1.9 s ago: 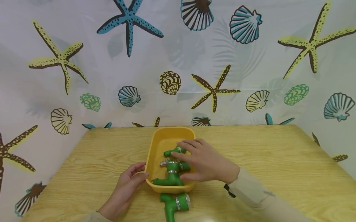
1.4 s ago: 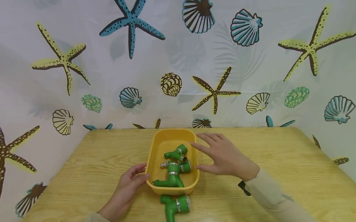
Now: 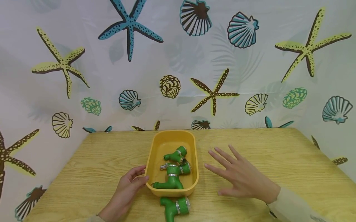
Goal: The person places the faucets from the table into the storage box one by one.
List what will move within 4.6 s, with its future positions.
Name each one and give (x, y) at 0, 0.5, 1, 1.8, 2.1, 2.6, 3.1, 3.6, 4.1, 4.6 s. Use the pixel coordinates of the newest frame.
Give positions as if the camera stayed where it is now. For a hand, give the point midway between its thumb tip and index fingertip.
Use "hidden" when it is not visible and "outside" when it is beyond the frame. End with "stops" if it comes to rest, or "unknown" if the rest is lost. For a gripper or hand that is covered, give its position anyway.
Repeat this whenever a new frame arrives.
green plastic faucet: (174, 207) (174, 207) (174, 207) (174, 207) (174, 207) (172, 208) (173, 212) (175, 214) (177, 214) (180, 213)
right hand: (210, 175) (204, 184) (183, 211) (171, 218) (171, 218) (170, 216) (172, 221) outside outside (177, 221)

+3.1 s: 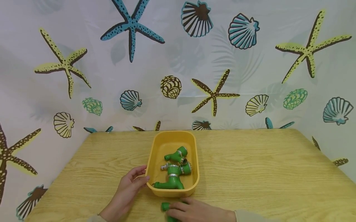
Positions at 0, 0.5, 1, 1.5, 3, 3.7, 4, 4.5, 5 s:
green plastic faucet: (174, 212) (176, 214) (178, 214) (181, 213) (188, 211) (202, 205) (211, 200) (224, 191) (235, 188)
right hand: (172, 221) outside outside (178, 220) (183, 220) outside (208, 219) (219, 205) (226, 200)

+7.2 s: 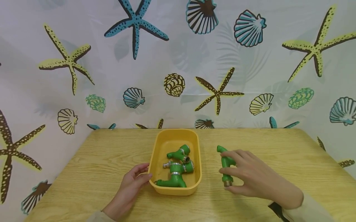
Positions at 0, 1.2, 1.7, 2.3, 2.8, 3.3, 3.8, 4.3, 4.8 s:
green plastic faucet: (227, 163) (215, 152) (213, 151) (209, 150) (205, 151) (202, 152) (198, 151) (191, 153) (187, 155)
right hand: (220, 177) (210, 164) (208, 162) (204, 162) (200, 162) (198, 162) (194, 161) (188, 163) (184, 166)

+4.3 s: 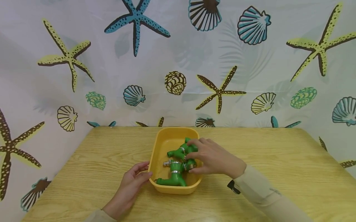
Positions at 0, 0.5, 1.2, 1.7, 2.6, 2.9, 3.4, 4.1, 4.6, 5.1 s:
green plastic faucet: (192, 152) (188, 155) (180, 159) (178, 159) (179, 156) (179, 155) stops
right hand: (188, 163) (184, 166) (177, 170) (175, 170) (176, 168) (175, 166) (179, 162) (200, 159) (227, 163) (240, 167)

